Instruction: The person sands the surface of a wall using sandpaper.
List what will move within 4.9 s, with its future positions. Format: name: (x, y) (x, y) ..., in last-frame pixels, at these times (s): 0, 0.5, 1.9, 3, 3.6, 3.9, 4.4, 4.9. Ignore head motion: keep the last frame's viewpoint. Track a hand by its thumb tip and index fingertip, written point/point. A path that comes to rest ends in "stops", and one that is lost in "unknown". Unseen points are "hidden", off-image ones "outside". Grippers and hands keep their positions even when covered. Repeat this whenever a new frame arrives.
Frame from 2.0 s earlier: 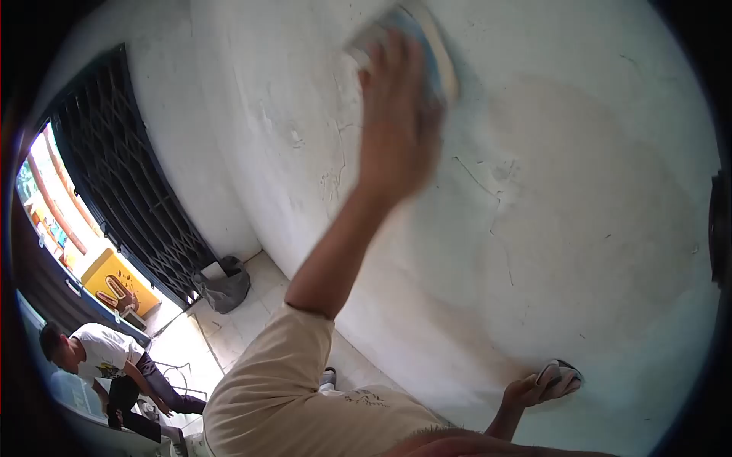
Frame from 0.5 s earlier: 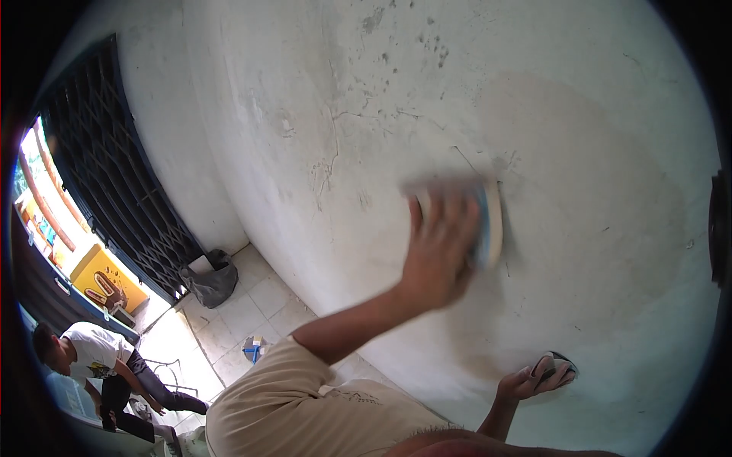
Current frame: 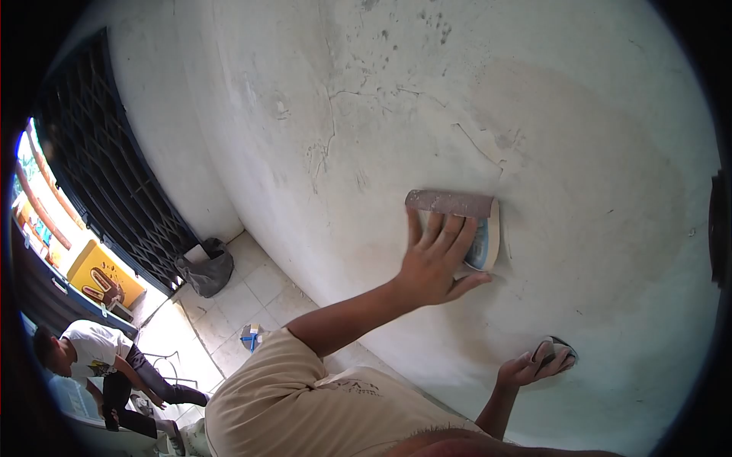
curled brown sandpaper sheet with blue printed backing: (455, 226) (447, 210) (441, 152) (472, 187) (373, 107) (450, 222) (326, 156) (273, 115)
left hand: (486, 275)/(470, 211) (476, 260)/(451, 188) (499, 218)/(440, 135) (518, 271)/(486, 170) (465, 196)/(406, 123) (479, 266)/(454, 199) (377, 186)/(329, 154) (310, 139)/(279, 114)

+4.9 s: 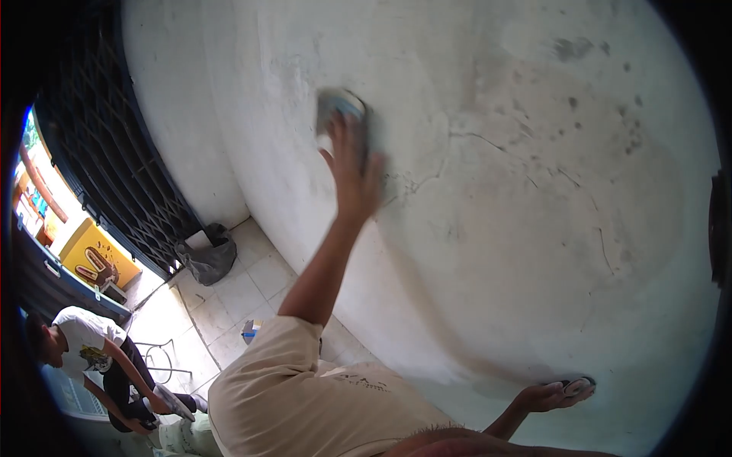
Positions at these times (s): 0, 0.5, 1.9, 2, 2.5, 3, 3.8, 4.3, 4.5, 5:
curled brown sandpaper sheet with blue printed backing: (341, 118) (318, 73) (354, 177) (350, 160) (313, 75) (286, 74) (325, 113) (303, 83) (345, 167) (317, 109)
worn folded sandpaper with pale backing: (575, 387) (532, 323) (528, 325) (529, 325) (529, 325) (531, 325) (521, 317) (526, 322) stops
left hand: (388, 156)/(349, 118) (359, 116)/(328, 74) (373, 212)/(363, 163) (368, 198)/(349, 148) (344, 114)/(313, 75) (331, 108)/(302, 77) (345, 148)/(318, 100) (332, 126)/(300, 82) (354, 209)/(345, 158) (337, 147)/(311, 99)
right hand: (560, 386)/(586, 380) (510, 327)/(540, 312) (512, 322)/(540, 313) (511, 322)/(539, 313) (513, 322)/(541, 315) (512, 321)/(540, 315) (505, 312)/(536, 307) (507, 316)/(539, 316) stops

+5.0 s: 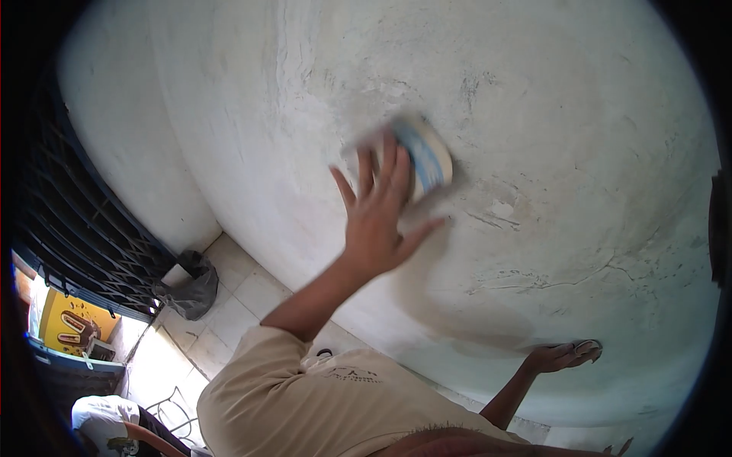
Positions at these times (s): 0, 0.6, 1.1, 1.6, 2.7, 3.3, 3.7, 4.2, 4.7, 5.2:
curled brown sandpaper sheet with blue printed backing: (404, 162) (416, 209) (393, 136) (392, 124) (416, 185) (376, 140) (383, 145) (422, 204) (396, 130) (389, 128)
left hand: (437, 221)/(397, 147) (448, 260)/(416, 191) (429, 199)/(386, 127) (441, 192)/(389, 118) (439, 213)/(406, 170) (386, 164)/(385, 124) (387, 172)/(403, 139) (415, 216)/(431, 193) (407, 165)/(413, 119) (407, 157)/(405, 105)

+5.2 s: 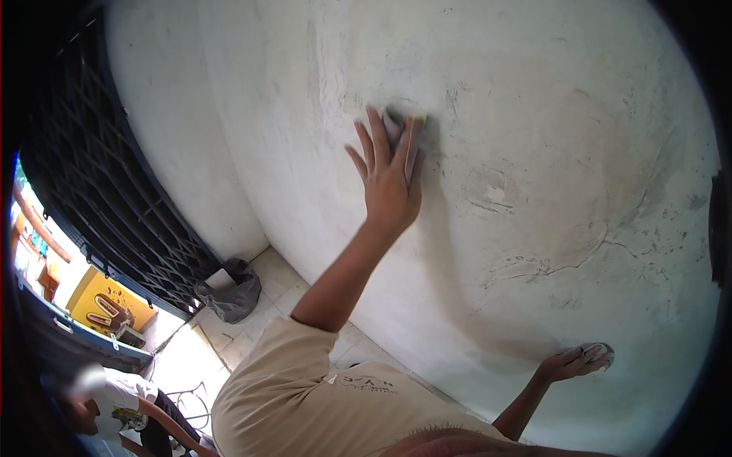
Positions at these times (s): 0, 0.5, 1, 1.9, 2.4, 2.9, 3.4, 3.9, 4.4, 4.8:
curled brown sandpaper sheet with blue printed backing: (401, 137) (417, 197) (414, 172) (354, 230) (325, 206) (327, 197) (329, 202) (332, 212) (333, 217) (332, 218)
worn folded sandpaper with pale backing: (597, 356) (596, 357) (596, 358) (581, 189) (513, 113) (456, 160) (422, 137) (433, 118) (408, 160) (421, 127)
left hand: (418, 159)/(411, 119) (432, 214)/(424, 181) (430, 188)/(421, 153) (353, 246)/(365, 230) (323, 212)/(334, 210) (319, 206)/(335, 203) (320, 209)/(339, 206) (326, 217)/(342, 215) (326, 224)/(343, 219) (325, 226)/(341, 223)

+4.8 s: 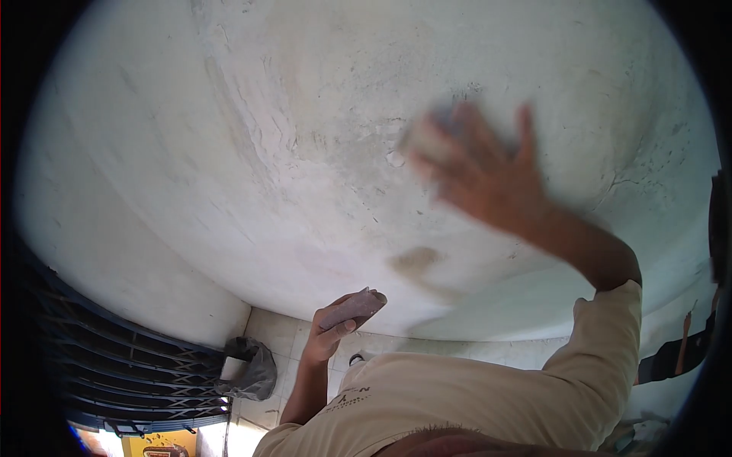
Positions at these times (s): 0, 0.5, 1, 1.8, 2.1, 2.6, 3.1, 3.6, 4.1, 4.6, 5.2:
curled brown sandpaper sheet with blue printed backing: (355, 308) (349, 306) (262, 264) (247, 244) (247, 242) (243, 241) (245, 241) (247, 243) (244, 241) (246, 241) (242, 236)
worn folded sandpaper with pale backing: (444, 139) (528, 107) (481, 224) (494, 165) (460, 180) (453, 97) (329, 27) (316, 39) (337, 145) (331, 172) (337, 179)
left hand: (355, 326)/(368, 306) (350, 321)/(364, 300) (250, 272)/(269, 245) (235, 246)/(253, 238) (234, 245)/(254, 236) (231, 245)/(253, 240) (233, 247)/(254, 239) (238, 250)/(254, 240) (233, 247)/(252, 237) (233, 248)/(253, 239) (228, 242)/(252, 235)
right hand: (437, 198)/(417, 150) (470, 152)/(490, 98) (427, 235)/(475, 206) (442, 173)/(499, 146) (411, 191)/(466, 160) (392, 141)/(453, 78) (300, 122)/(312, 39) (297, 115)/(309, 38) (303, 183)/(316, 129) (295, 202)/(307, 156) (303, 207)/(311, 162)

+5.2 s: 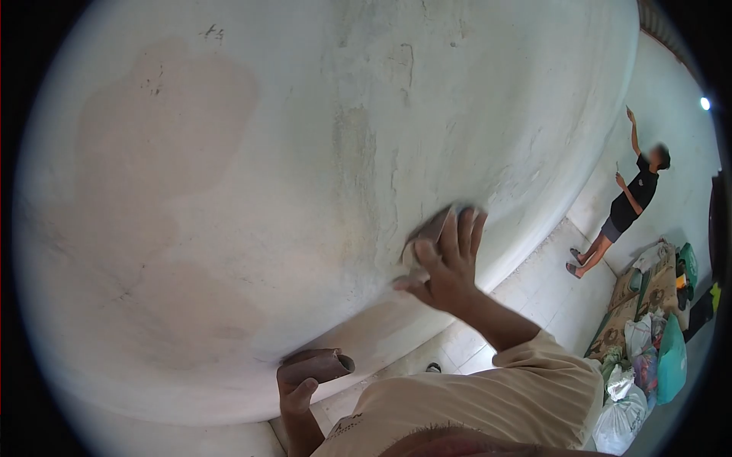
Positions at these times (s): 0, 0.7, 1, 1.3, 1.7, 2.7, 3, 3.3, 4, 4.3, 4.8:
worn folded sandpaper with pale backing: (438, 236) (469, 33) (367, 218) (349, 188) outside hidden hidden hidden hidden hidden hidden
left hand: (312, 384)/(322, 357) (313, 381)/(321, 355) (317, 381)/(325, 355) (319, 380)/(327, 355) (324, 380)/(331, 355) (321, 381)/(325, 356) (321, 381)/(325, 356) (322, 378)/(325, 353) (318, 379)/(315, 362) (322, 377)/(323, 356) (320, 371)/(320, 351)
right hand: (393, 287)/(408, 234) (406, 177)/(435, 36) (383, 278)/(339, 227) (370, 278)/(318, 215) (401, 3)/outside unknown

